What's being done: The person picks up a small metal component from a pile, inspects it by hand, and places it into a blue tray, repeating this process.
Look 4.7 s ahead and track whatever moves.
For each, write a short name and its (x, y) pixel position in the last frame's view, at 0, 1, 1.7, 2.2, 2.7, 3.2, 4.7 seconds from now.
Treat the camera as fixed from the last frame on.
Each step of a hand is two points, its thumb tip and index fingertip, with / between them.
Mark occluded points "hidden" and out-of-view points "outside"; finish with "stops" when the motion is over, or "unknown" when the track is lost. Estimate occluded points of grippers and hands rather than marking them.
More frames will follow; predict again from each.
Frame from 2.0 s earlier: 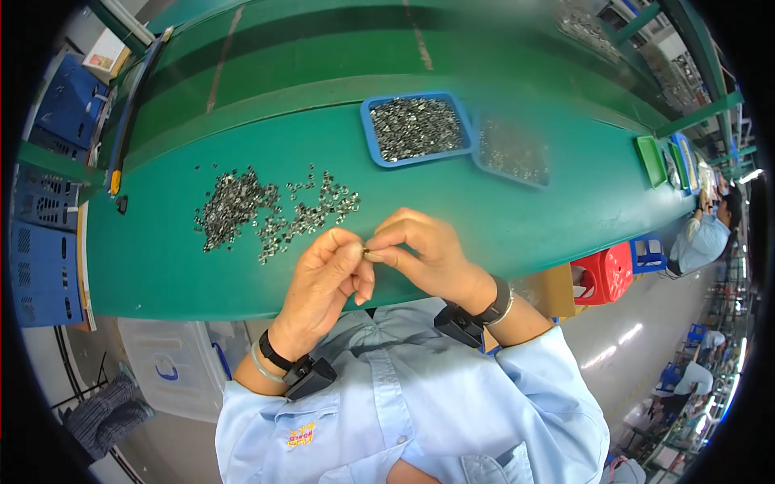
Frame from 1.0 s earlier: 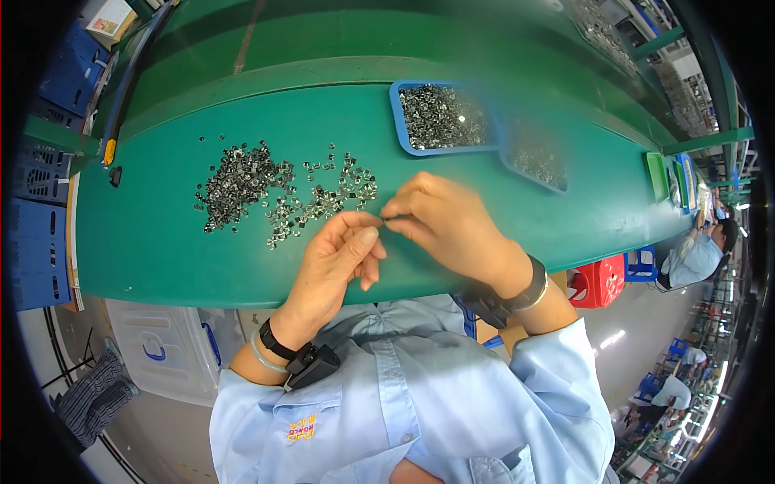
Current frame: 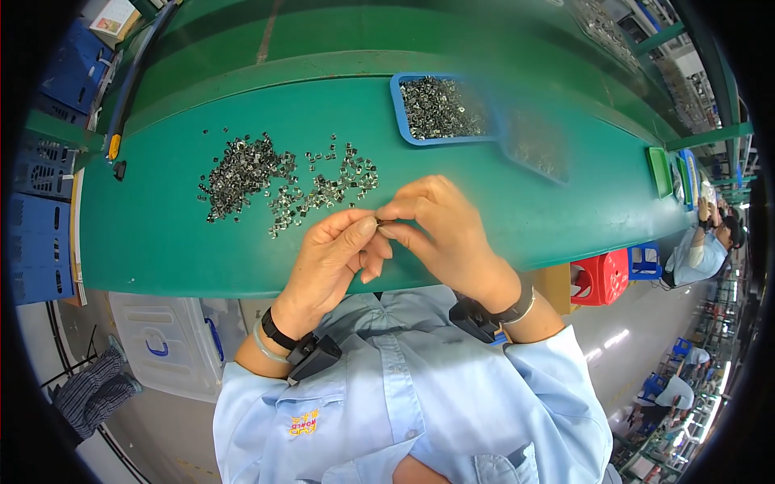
small metal component: (379, 223) (386, 234) (391, 240) (393, 243) (396, 234) (418, 188) hidden
left hand: (364, 219)/(382, 225) (373, 230)/(379, 238) (371, 231)/(386, 235) (382, 234)/(383, 242) (375, 225)/(387, 234) (381, 231)/(386, 230) (376, 225)/(384, 224)
right hand: (390, 228)/(391, 213) (392, 242)/(395, 229) (397, 245)/(398, 236) (397, 248)/(398, 238) (401, 240)/(402, 227) (424, 199)/(425, 187) (419, 190)/(413, 168)

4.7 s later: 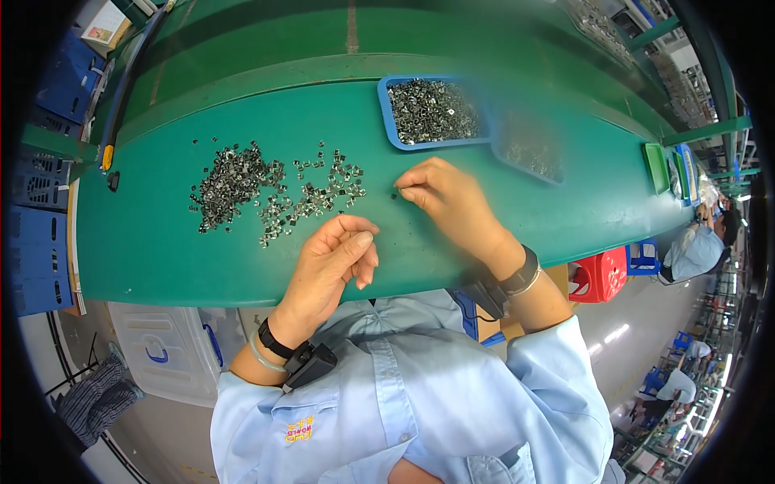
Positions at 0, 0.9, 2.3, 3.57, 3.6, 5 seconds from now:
small metal component: (396, 188) (384, 228) (385, 244) (387, 254) (386, 254) hidden
left hand: (365, 233)/(373, 232) (372, 229)/(383, 226) (372, 238)/(376, 246) (373, 245)/(374, 254) (373, 244)/(374, 254) (352, 233)/(365, 238)
right hand: (410, 196)/(403, 174) (396, 236)/(393, 221) (392, 250)/(393, 237) (390, 259)/(392, 251) (390, 258)/(392, 250) (399, 206)/(403, 193)

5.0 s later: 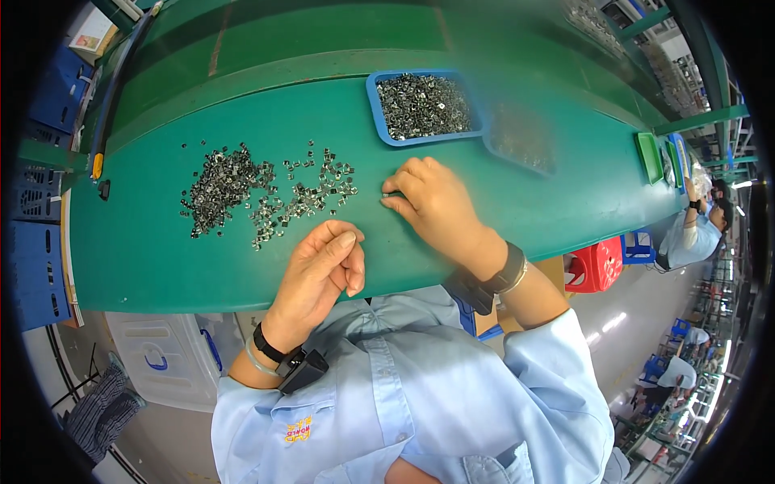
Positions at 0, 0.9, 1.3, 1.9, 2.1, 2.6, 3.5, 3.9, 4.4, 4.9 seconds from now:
small metal component: (385, 195) (375, 232) (376, 233) (379, 234) (377, 235) (380, 235) (384, 256) (385, 243) hidden hidden
left hand: (345, 232)/(359, 237) (358, 230)/(377, 232) (360, 227)/(373, 224) (364, 230)/(377, 231) (365, 233)/(372, 237) (368, 232)/(373, 238) (367, 245)/(368, 254) (366, 230)/(371, 247) (345, 230)/(356, 232) (336, 244)/(346, 246)
right hand: (392, 203)/(396, 190) (385, 237)/(385, 225) (388, 238)/(384, 225) (388, 239)/(390, 227) (384, 243)/(388, 234) (388, 241)/(391, 230) (389, 256)/(390, 249) (387, 247)/(392, 241) (415, 148)/(418, 140) (363, 195)/(369, 185)

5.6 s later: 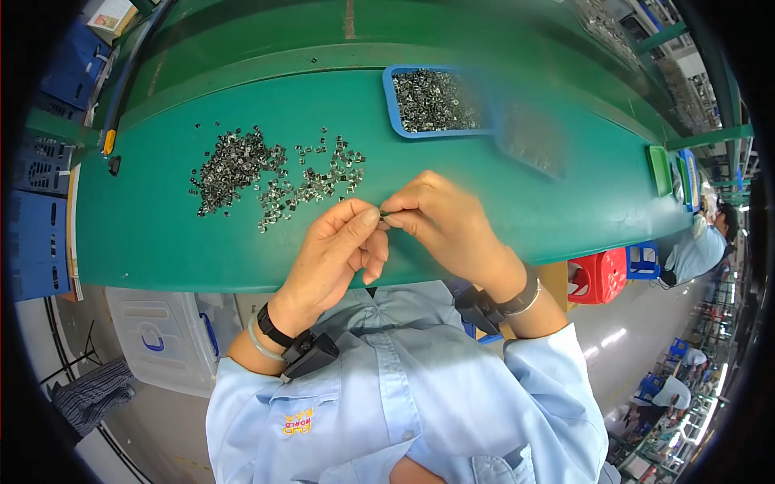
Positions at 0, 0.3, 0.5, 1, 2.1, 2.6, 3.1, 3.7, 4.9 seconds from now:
small metal component: (384, 214) (382, 221) (382, 223) (378, 230) (382, 242) (384, 233) (389, 219) hidden hidden
small metal component: hidden hidden hidden hidden hidden hidden hidden (362, 158) (408, 191)
left hand: (368, 213)/(383, 225) (367, 216)/(384, 228) (368, 217)/(383, 227) (365, 222)/(374, 235) (364, 232)/(375, 238) (365, 216)/(372, 234) (368, 209)/(377, 228) (349, 225)/(361, 228) (356, 233)/(369, 234)
right hand: (392, 221)/(391, 211) (392, 228)/(394, 216) (392, 228)/(395, 216) (386, 238)/(389, 227) (389, 245)/(390, 233) (386, 240)/(389, 231) (394, 218)/(399, 212) (388, 162)/(372, 154) (403, 62)/(402, 55)

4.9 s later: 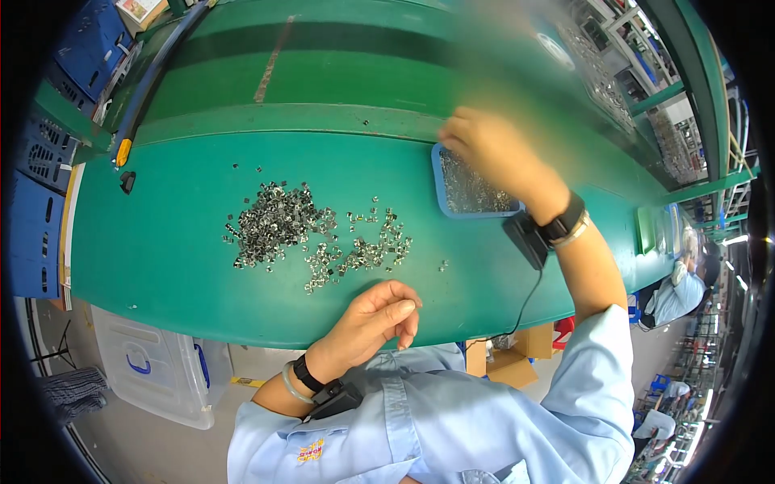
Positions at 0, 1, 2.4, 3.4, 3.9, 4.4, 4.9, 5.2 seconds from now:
small metal component: (364, 122) (444, 250) (440, 293) (436, 303) (441, 301) (440, 307) (437, 314) (433, 305)
left hand: (406, 303)/(416, 305) (403, 304)/(412, 307) (427, 287)/(438, 297) (425, 296)/(430, 304) (427, 294)/(434, 302) (423, 301)/(431, 307) (429, 307)/(430, 311) (424, 298)/(424, 304)
right hand: (457, 146)/(456, 138) (457, 259)/(454, 250) (439, 301)/(441, 285) (436, 309)/(443, 300) (439, 305)/(448, 296) (436, 308)/(446, 301) (433, 317)/(441, 310) (432, 307)/(438, 301)

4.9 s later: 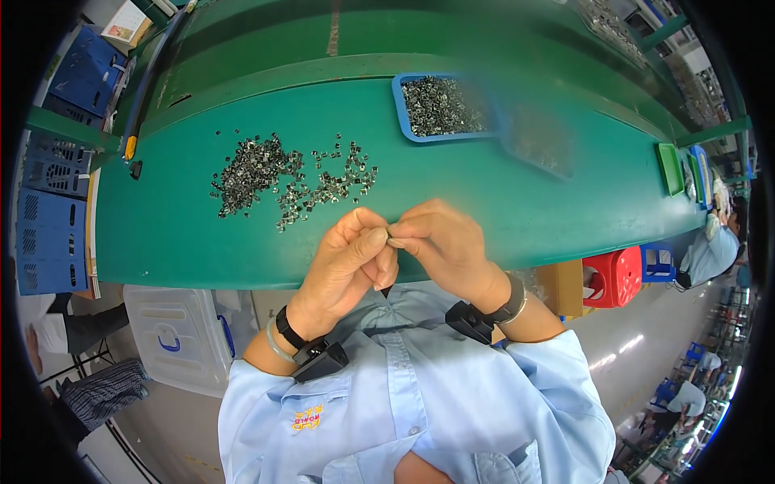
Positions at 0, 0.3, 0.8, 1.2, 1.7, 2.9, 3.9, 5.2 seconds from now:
small metal component: (418, 204) (418, 204) (418, 204) (418, 204) (412, 215) (395, 224) (392, 234) (399, 237)
left hand: (377, 227)/(385, 234) (378, 220)/(384, 230) (381, 217)/(392, 225) (356, 215)/(372, 212) (375, 223)/(387, 223) (382, 219)/(396, 226) (381, 224)/(386, 233) (383, 225)/(391, 235)
right hand: (394, 243)/(398, 232) (394, 233)/(397, 225) (399, 224)/(404, 218) (457, 113)/(462, 106) (420, 222)/(420, 214) (403, 234)/(404, 219) (397, 241)/(401, 231) (404, 243)/(406, 233)

